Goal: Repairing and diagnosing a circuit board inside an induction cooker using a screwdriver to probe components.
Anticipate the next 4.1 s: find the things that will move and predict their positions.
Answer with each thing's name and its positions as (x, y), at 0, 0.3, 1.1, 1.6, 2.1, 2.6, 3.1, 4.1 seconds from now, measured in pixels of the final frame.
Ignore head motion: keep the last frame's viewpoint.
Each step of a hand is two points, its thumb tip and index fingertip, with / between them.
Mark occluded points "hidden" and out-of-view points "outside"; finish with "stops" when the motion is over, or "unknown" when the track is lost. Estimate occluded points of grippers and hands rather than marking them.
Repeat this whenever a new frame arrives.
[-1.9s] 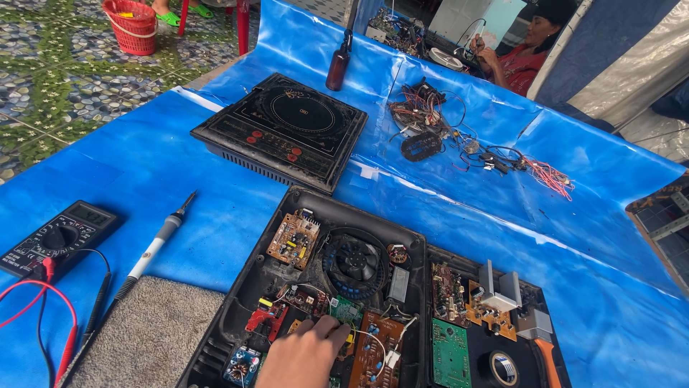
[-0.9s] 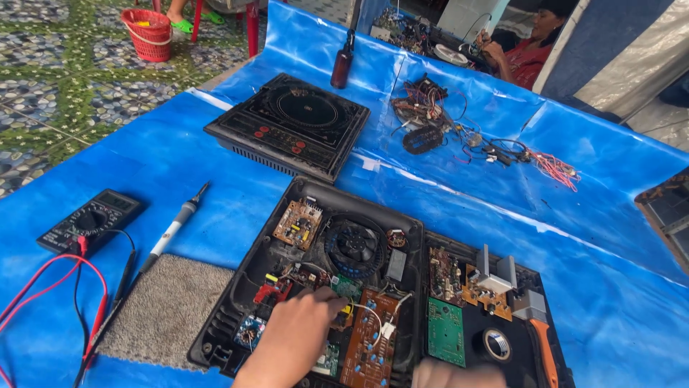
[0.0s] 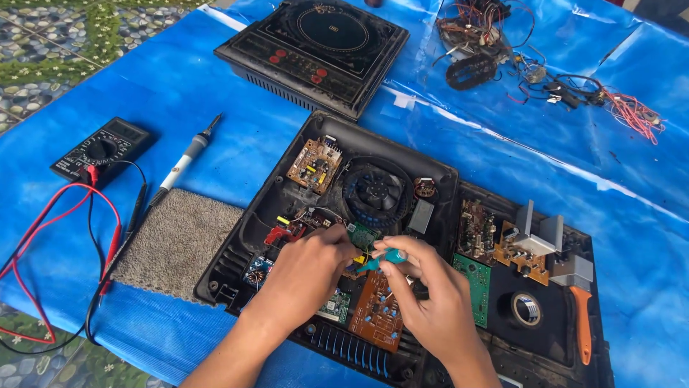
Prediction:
small teal screwdriver: (383, 260) (383, 263) (380, 265) (374, 267) stops
right hand: (386, 269)/(384, 240) (378, 273)/(384, 251) (375, 274)/(382, 251) (368, 275)/(373, 256) (360, 285)/(371, 263) (370, 274)/(381, 258) (369, 274)/(374, 255) (361, 279)/(366, 259)

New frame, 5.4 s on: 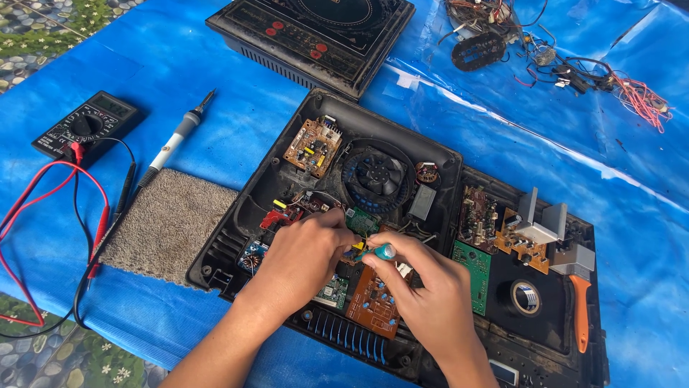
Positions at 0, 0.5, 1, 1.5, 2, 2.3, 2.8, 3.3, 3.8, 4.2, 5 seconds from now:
small teal screwdriver: (378, 252) (375, 255) (375, 257) (395, 249) (397, 243) (396, 242) (395, 240) (392, 250) (390, 275) (390, 267) (386, 267)
right hand: (369, 260)/(371, 243) (365, 265)/(362, 248) (362, 267)/(366, 250) (389, 255)/(391, 237) (392, 249)/(392, 233) (391, 249)/(390, 229) (395, 250)/(390, 214) (392, 259)/(376, 236) (382, 290)/(378, 271) (388, 281)/(381, 261) (392, 282)/(371, 253)

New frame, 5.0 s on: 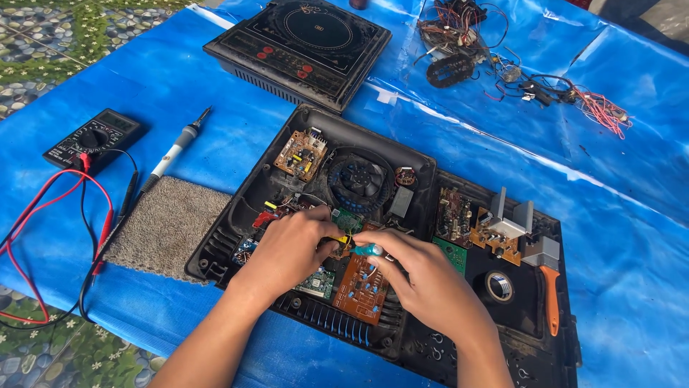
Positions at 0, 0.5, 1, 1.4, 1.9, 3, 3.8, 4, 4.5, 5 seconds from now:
right hand: (370, 262)/(352, 239) (373, 265)/(351, 247) (374, 269)/(354, 249) (371, 271)/(349, 257) (363, 264)/(345, 258) (369, 261)/(353, 250) (366, 260)/(354, 247) (360, 269)/(358, 254) stops

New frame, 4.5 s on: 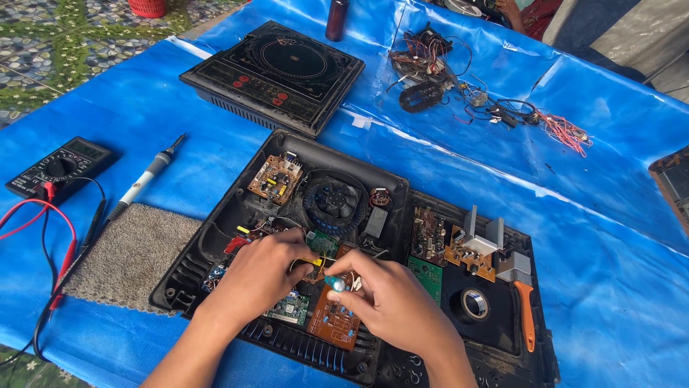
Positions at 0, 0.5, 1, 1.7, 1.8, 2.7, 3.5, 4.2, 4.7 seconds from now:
small teal screwdriver: (334, 282) (334, 281) (335, 269) (341, 266) (338, 269) (339, 280) (339, 287) (341, 275) (340, 275)
right hand: (331, 297)/(329, 281) (331, 296)/(327, 280) (339, 282)/(324, 268) (337, 278)/(332, 263) (332, 283)/(328, 266) (336, 295)/(326, 277) (333, 305)/(328, 286) (342, 289)/(330, 267) (339, 288)/(331, 273)

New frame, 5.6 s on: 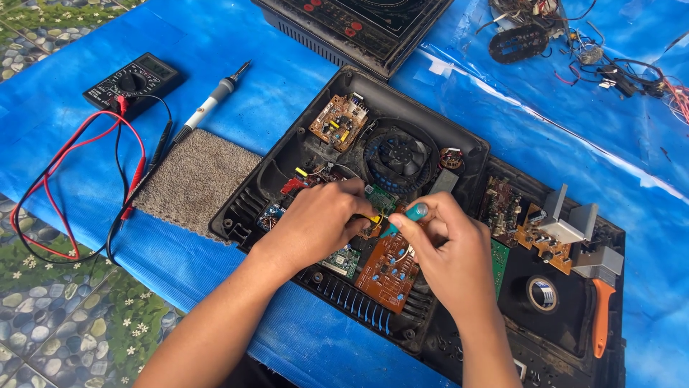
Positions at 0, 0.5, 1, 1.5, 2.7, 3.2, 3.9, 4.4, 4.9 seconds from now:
small teal screwdriver: (404, 220) (399, 221) (397, 226) (396, 235) (412, 281) (401, 284) (403, 282) (412, 280) (412, 282)
right hand: (395, 221)/(405, 218) (392, 225)/(391, 211) (386, 230)/(394, 221) (391, 245)/(383, 235) (411, 288)/(401, 271) (391, 286)/(391, 273) (392, 283)/(390, 273) (409, 280)/(400, 264) (406, 282)/(399, 265)

